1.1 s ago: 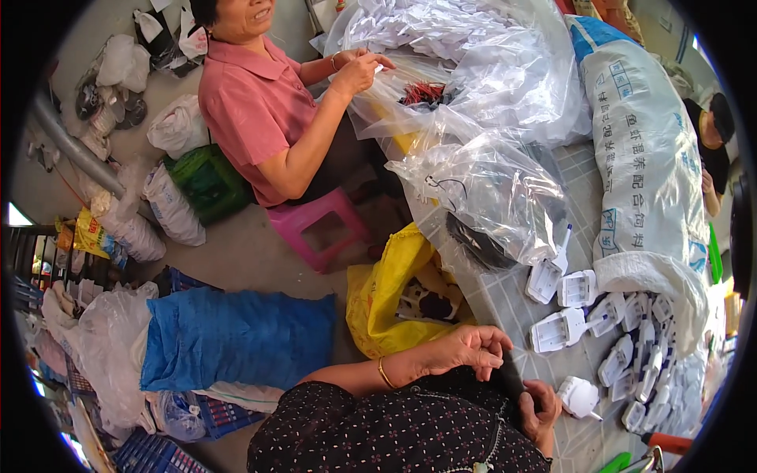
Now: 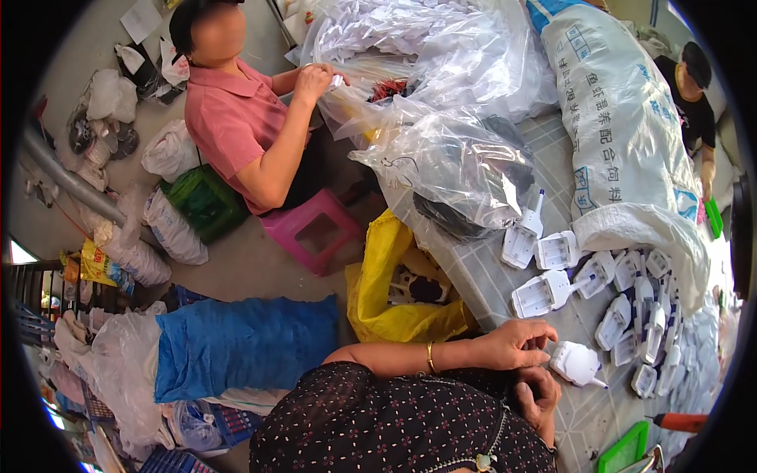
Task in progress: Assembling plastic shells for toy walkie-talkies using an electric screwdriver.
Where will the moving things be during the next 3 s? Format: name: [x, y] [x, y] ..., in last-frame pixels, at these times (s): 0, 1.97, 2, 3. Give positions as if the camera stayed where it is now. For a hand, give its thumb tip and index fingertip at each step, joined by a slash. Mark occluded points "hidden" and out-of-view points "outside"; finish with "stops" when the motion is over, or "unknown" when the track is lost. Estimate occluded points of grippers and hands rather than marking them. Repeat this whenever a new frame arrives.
left hand: [543, 360]/[553, 341] [536, 363]/[552, 346] [536, 363]/[552, 346] [278, 150]/[293, 144]

